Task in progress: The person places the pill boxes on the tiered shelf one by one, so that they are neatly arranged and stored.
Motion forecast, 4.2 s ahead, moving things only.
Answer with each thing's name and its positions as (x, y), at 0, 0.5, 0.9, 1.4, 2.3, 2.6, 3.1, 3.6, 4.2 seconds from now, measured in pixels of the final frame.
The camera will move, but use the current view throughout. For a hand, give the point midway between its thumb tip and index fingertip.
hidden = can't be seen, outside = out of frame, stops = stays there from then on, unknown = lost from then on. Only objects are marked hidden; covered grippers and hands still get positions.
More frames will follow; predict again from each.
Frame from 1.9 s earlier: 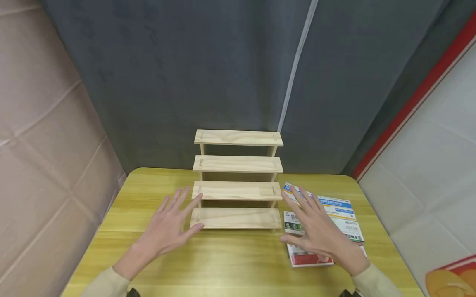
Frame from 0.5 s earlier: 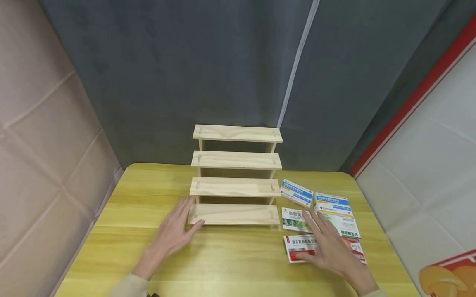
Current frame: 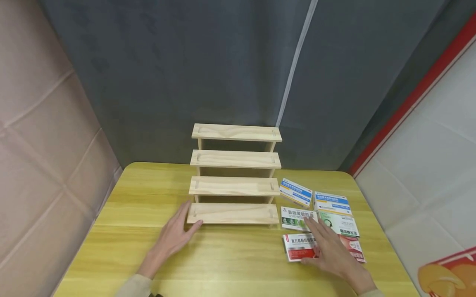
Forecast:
white and red pill box: (302, 247) (302, 247) (302, 247) (301, 251) (296, 248) (299, 241) (301, 241) (301, 228) (305, 214)
right hand: (303, 242) (311, 246) (314, 246) (313, 254) (308, 254) (311, 249) (313, 249) (318, 237) (319, 222)

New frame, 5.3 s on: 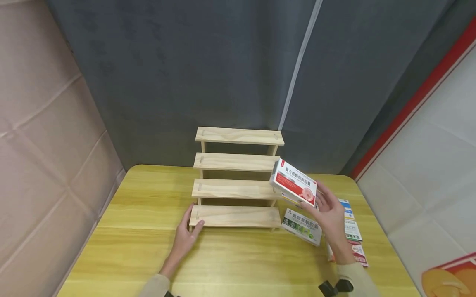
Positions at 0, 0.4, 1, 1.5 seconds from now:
white and red pill box: (294, 183) (285, 174) (269, 161) (254, 152)
right hand: (312, 193) (304, 183) (287, 169) (273, 158)

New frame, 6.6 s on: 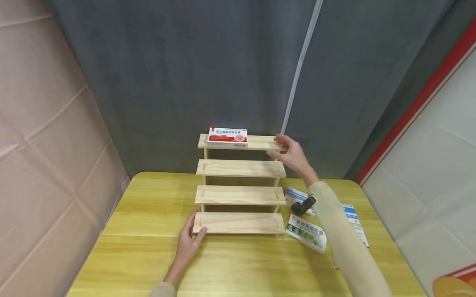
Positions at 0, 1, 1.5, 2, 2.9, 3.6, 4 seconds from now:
right hand: (272, 143) (291, 163) (308, 180) (324, 199) (339, 220) (350, 231) (354, 238)

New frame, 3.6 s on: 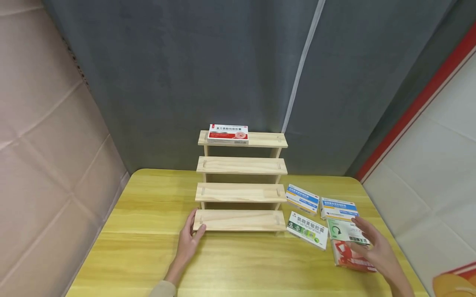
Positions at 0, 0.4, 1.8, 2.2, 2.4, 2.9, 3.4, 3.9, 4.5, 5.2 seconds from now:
red-orange pill box: (353, 256) (353, 256) (351, 255) (350, 256) (349, 258) (349, 258) (350, 258) (353, 253) (350, 247) (349, 234)
right hand: (351, 230) (356, 236) (356, 256) (356, 261) (359, 265) (361, 268) (364, 267) (368, 261) (365, 257) (364, 246)

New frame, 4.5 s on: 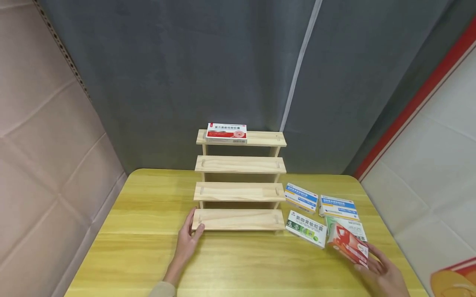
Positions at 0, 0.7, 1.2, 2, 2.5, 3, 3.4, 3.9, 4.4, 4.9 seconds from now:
red-orange pill box: (349, 245) (348, 232) (343, 223) (335, 207) (331, 199) (326, 189) (319, 176) (315, 165) (311, 153) (304, 147)
right hand: (364, 255) (363, 244) (359, 233) (351, 218) (347, 210) (341, 199) (334, 185) (331, 173) (327, 160) (320, 153)

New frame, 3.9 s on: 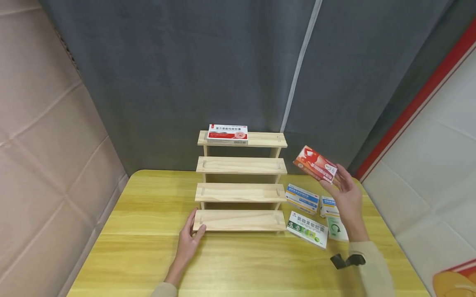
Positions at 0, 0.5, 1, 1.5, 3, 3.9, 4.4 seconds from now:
red-orange pill box: (315, 166) (311, 154) (304, 148) (292, 145) (266, 136) stops
right hand: (332, 173) (328, 161) (320, 153) (307, 148) (279, 136) (292, 140) (304, 146)

